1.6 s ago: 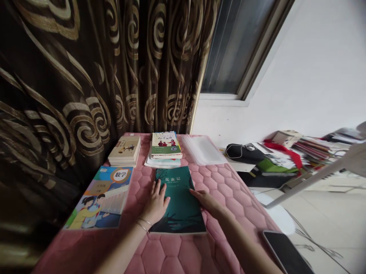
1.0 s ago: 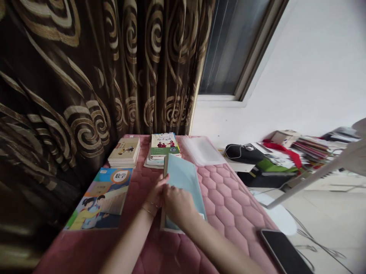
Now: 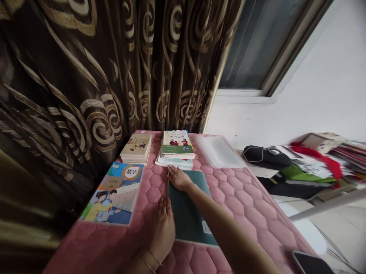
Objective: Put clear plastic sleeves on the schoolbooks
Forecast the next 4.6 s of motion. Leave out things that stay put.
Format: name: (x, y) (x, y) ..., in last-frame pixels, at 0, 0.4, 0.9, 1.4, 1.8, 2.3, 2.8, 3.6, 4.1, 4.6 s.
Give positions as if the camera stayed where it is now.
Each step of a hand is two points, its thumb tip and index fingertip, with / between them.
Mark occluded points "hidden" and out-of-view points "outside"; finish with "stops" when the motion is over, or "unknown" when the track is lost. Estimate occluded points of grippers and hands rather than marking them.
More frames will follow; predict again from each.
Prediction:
teal book in clear plastic sleeve: (190, 204) (191, 203) (189, 201) (189, 201) (188, 192) (189, 203) (190, 206) stops
left hand: (165, 215)/(169, 199) (166, 213)/(169, 200) (167, 212)/(170, 200) (175, 208)/(171, 203) (192, 205)/(193, 198) (222, 239)/(217, 231) (187, 207)/(188, 195) (177, 185)/(171, 174) (174, 218)/(176, 201) (170, 190)/(170, 193)
right hand: (167, 176)/(166, 168) (187, 186)/(190, 176) (198, 230)/(201, 211) (206, 221)/(209, 208) (200, 178)/(185, 175) (202, 191)/(202, 199) (202, 192)/(203, 188) (192, 182)/(198, 175) (205, 230)/(204, 211) (209, 200)/(208, 206)

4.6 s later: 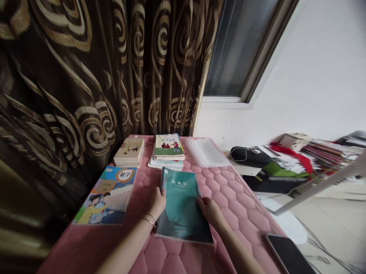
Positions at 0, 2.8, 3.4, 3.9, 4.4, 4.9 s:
teal book in clear plastic sleeve: (182, 203) (179, 201) (179, 200) (178, 197) stops
left hand: (163, 190)/(163, 193) (158, 167)/(157, 163) (169, 237)/(176, 215) (164, 228)/(174, 211) (163, 228)/(173, 211) (170, 231)/(174, 212)
right hand: (198, 197)/(197, 203) (187, 172)/(186, 168) (198, 207)/(193, 197) (197, 206)/(191, 197) (197, 207)/(191, 198) (196, 208)/(190, 202)

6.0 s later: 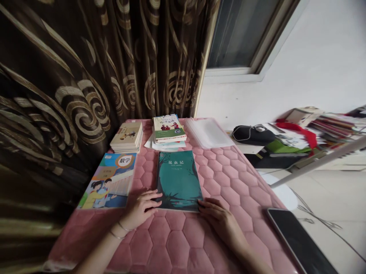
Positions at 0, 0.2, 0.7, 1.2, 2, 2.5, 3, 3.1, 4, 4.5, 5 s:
teal book in clear plastic sleeve: (178, 179) (178, 179) (178, 180) (178, 177) (178, 179) (178, 180) (177, 188) (179, 181) (180, 168) stops
left hand: (156, 207)/(162, 206) (155, 207)/(162, 206) (160, 212)/(167, 207) (170, 206)/(174, 210) (174, 213)/(176, 208) (183, 207)/(187, 204) (152, 197)/(161, 193) (149, 182)/(158, 180) (152, 180)/(154, 175) (152, 179)/(152, 176) (168, 186)/(180, 182)
right hand: (202, 211)/(197, 211) (202, 211)/(197, 211) (197, 214)/(193, 211) (183, 209)/(181, 211) (192, 197)/(195, 200) (175, 158)/(178, 152) (200, 176)/(203, 177) (203, 177)/(206, 180) (209, 177)/(210, 174) (210, 181)/(208, 179) (213, 183)/(206, 178)

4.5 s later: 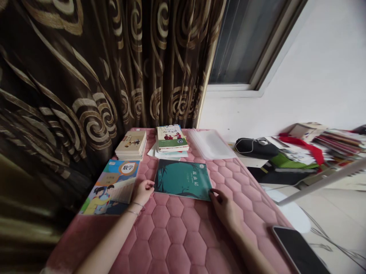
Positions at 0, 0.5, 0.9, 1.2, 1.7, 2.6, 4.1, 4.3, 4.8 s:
left hand: (155, 188)/(154, 185) (170, 196)/(183, 192) (176, 196)/(185, 193) (179, 196)/(187, 193) (176, 194)/(181, 194) (162, 194)/(168, 193) (166, 194)/(168, 194) (177, 194)/(179, 195) (156, 192)/(165, 193)
right hand: (213, 193)/(210, 191) (216, 195)/(209, 190) (201, 197)/(195, 191) (203, 197)/(197, 192) (189, 196)/(188, 194) (209, 199)/(203, 197) (206, 200)/(199, 196) (185, 196)/(187, 195) (212, 197)/(203, 195)

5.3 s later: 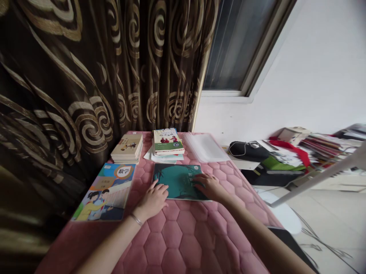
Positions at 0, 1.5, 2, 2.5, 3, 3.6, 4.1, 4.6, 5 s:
left hand: (167, 202)/(167, 197) (161, 170)/(164, 171) (153, 201)/(166, 193) (158, 202)/(164, 195) (163, 204)/(166, 200) (162, 203)/(164, 205) (154, 203)/(157, 205) (169, 203)/(174, 206) (159, 203)/(161, 206)
right hand: (196, 184)/(192, 180) (191, 181)/(192, 183) (193, 186)/(193, 179) (198, 196)/(190, 192) (183, 206)/(179, 201) (180, 206)/(178, 205) (200, 208)/(192, 204) (175, 205)/(172, 203) (192, 207)/(188, 204)

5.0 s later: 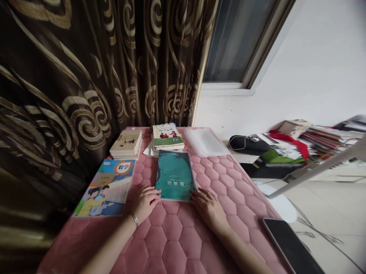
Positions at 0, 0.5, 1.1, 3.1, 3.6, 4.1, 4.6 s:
teal book in clear plastic sleeve: (175, 174) (175, 175) (177, 192) (176, 181) (176, 178) stops
left hand: (159, 197)/(161, 200) (158, 186)/(155, 184) (161, 185)/(160, 175) (168, 163)/(170, 163) (162, 160)/(163, 158) (156, 179)/(154, 169) (170, 198)/(172, 185)
right hand: (192, 201)/(188, 198) (193, 185)/(191, 181) (189, 202)/(185, 187) (196, 170)/(200, 165) (193, 168)/(193, 164) (194, 170)/(194, 164) (173, 192)/(171, 182)

